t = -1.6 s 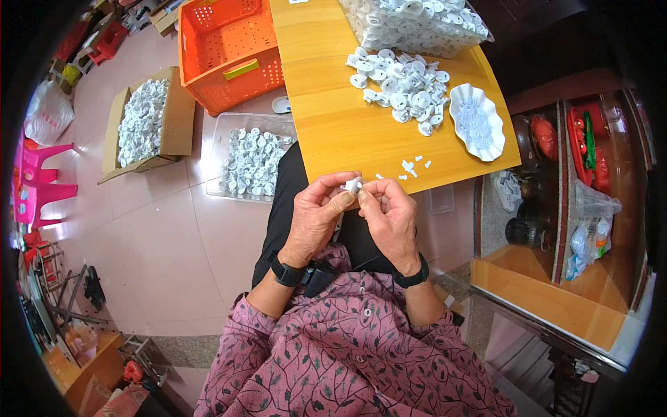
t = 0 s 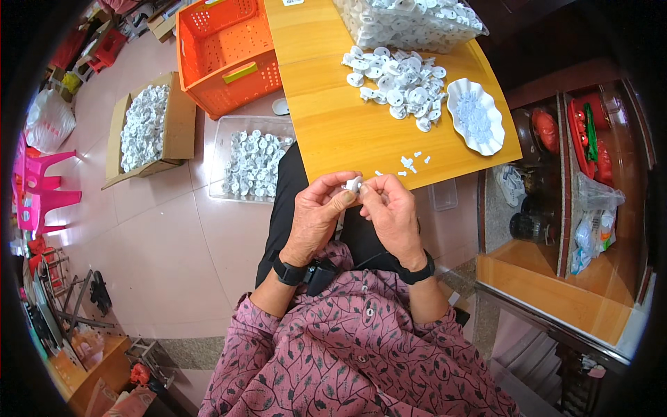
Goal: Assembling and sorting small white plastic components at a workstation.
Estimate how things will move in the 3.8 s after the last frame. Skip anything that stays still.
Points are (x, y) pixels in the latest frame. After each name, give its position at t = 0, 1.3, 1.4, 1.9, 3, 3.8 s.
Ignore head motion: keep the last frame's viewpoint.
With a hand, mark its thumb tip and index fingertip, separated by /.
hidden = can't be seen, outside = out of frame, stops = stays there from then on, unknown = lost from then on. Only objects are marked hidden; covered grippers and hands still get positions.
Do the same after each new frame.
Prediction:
left hand: (348, 193)/(352, 175) (355, 197)/(354, 177) (354, 197)/(354, 176) (348, 191)/(351, 173) (337, 179)/(337, 169) (372, 201)/(381, 184)
right hand: (363, 188)/(364, 191) (363, 189)/(371, 193) (364, 189)/(371, 192) (366, 185)/(363, 189) outside (394, 205)/(393, 185)

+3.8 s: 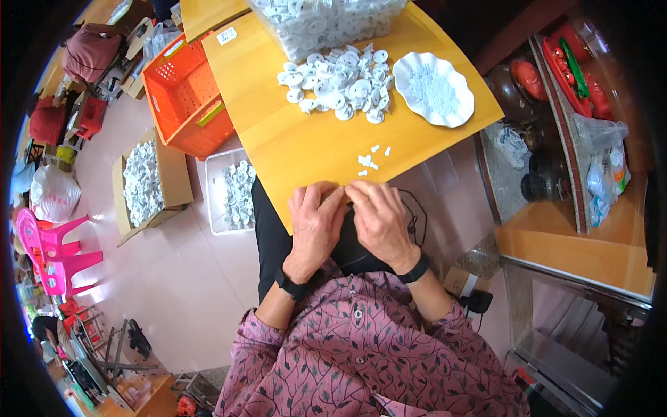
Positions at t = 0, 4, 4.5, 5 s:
right hand: (363, 207)/(354, 188) (589, 252)/(580, 244) (583, 272)/(582, 258) (584, 270)/(588, 261)

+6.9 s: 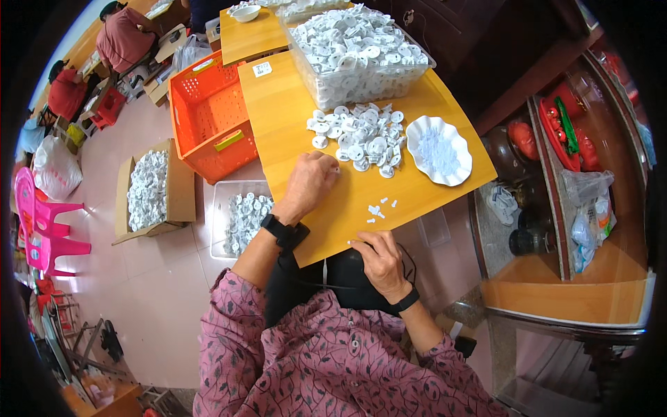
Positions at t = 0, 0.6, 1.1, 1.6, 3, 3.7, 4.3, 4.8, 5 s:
white plastic disc: (336, 169) (328, 225) (328, 239) (324, 247) stops
small white plastic pin: (349, 243) (352, 243) (333, 244) (328, 248) hidden hidden hidden hidden hidden
left hand: (331, 173)/(333, 166) (334, 234)/(332, 211) (330, 251)/(331, 224) (326, 252)/(332, 233) (322, 251)/(329, 234) (326, 254)/(330, 235) (322, 252)/(328, 234) (328, 255)/(330, 238) (330, 257)/(331, 239)
right hand: (364, 249)/(357, 242) (362, 247)/(365, 243) (350, 247)/(355, 243) (346, 248)/(350, 243) (342, 255)/(346, 251) stops

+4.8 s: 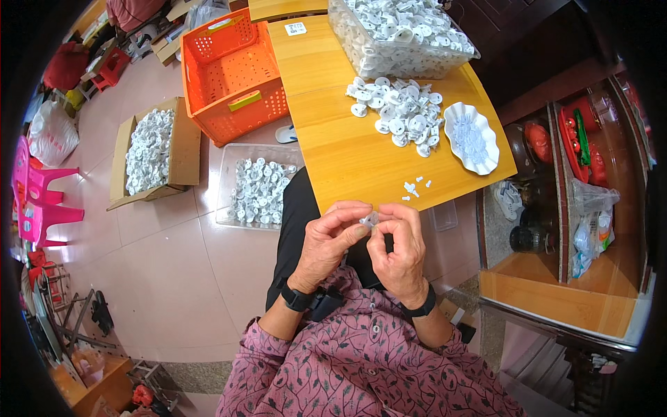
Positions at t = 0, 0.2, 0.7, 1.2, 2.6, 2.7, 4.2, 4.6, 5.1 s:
left hand: (364, 230)/(368, 212) (367, 232)/(370, 213) (359, 225)/(365, 211) (361, 227)/(367, 213) (270, 180)/(267, 173) (282, 177)/(280, 170) (387, 159)/(397, 144) (401, 165)/(407, 156) (387, 194)/(385, 185)
right hand: (377, 230)/(383, 225) (379, 230)/(384, 226) (374, 230)/(381, 224) (373, 231)/(380, 225) (414, 215)/(415, 206) (414, 214)/(415, 204) (409, 217)/(410, 213) stops

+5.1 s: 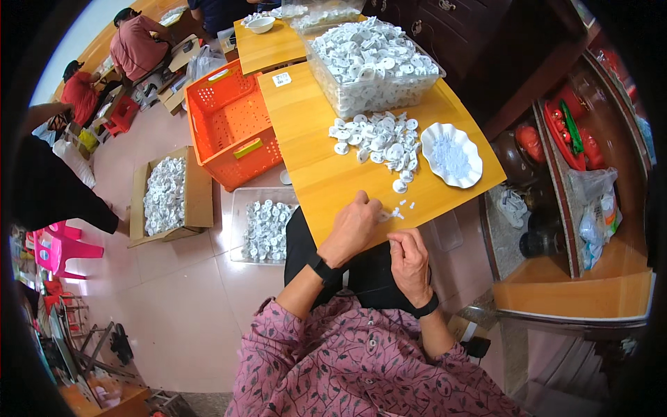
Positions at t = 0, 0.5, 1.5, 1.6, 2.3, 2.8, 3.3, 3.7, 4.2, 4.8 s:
white plastic disc: hidden (363, 219) (368, 239) (368, 239) (367, 239) (371, 243) (363, 241) (363, 242) (362, 242) (357, 241)
small white plastic pin: hidden (390, 240) (375, 241) (375, 241) hidden hidden hidden hidden hidden hidden
left hand: (376, 220)/(374, 213) (365, 225)/(363, 214) (355, 242)/(365, 227) (355, 242)/(365, 228) (362, 246)/(368, 229) (371, 253)/(376, 236) (355, 243)/(364, 232) (358, 245)/(365, 234) (359, 247)/(366, 236) (348, 242)/(355, 230)
right hand: (397, 243)/(394, 237) (395, 245)/(395, 239) (379, 245)/(384, 229) (379, 245)/(384, 229) (380, 243)/(380, 230) (381, 246)/(380, 231) (374, 248)/(379, 240) (374, 248)/(380, 246) (370, 248)/(376, 246) (372, 247)/(374, 247)

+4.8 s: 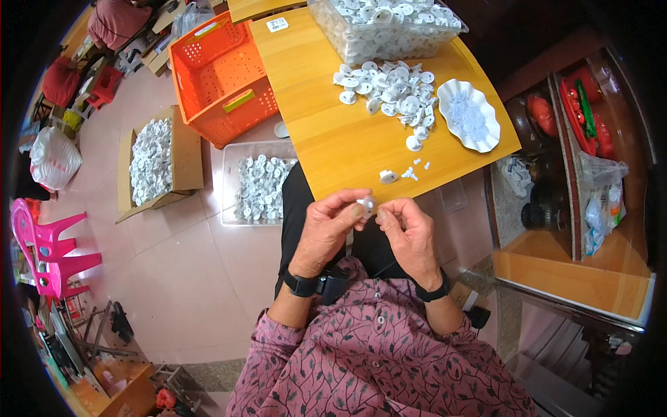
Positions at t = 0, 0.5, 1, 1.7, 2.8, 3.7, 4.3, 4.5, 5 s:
white plastic disc: (388, 176) (388, 176) (388, 176) (386, 179) (368, 193) (369, 195) (373, 199) stops
small white plastic pin: (415, 177) (415, 177) (411, 182) (409, 192) (391, 203) (389, 203) (384, 203) stops
left hand: (356, 205)/(364, 191) (240, 189)/(239, 183) (277, 168)/(278, 161) (381, 184)/(379, 173) (363, 200)/(367, 177) (356, 196)/(368, 178) (362, 203)/(372, 184) stops
right hand: (383, 211)/(385, 211) (415, 192)/(417, 189) (417, 194)/(417, 185) (412, 203)/(412, 194) (395, 206)/(392, 200) (397, 207)/(394, 201) (389, 206)/(391, 200) stops

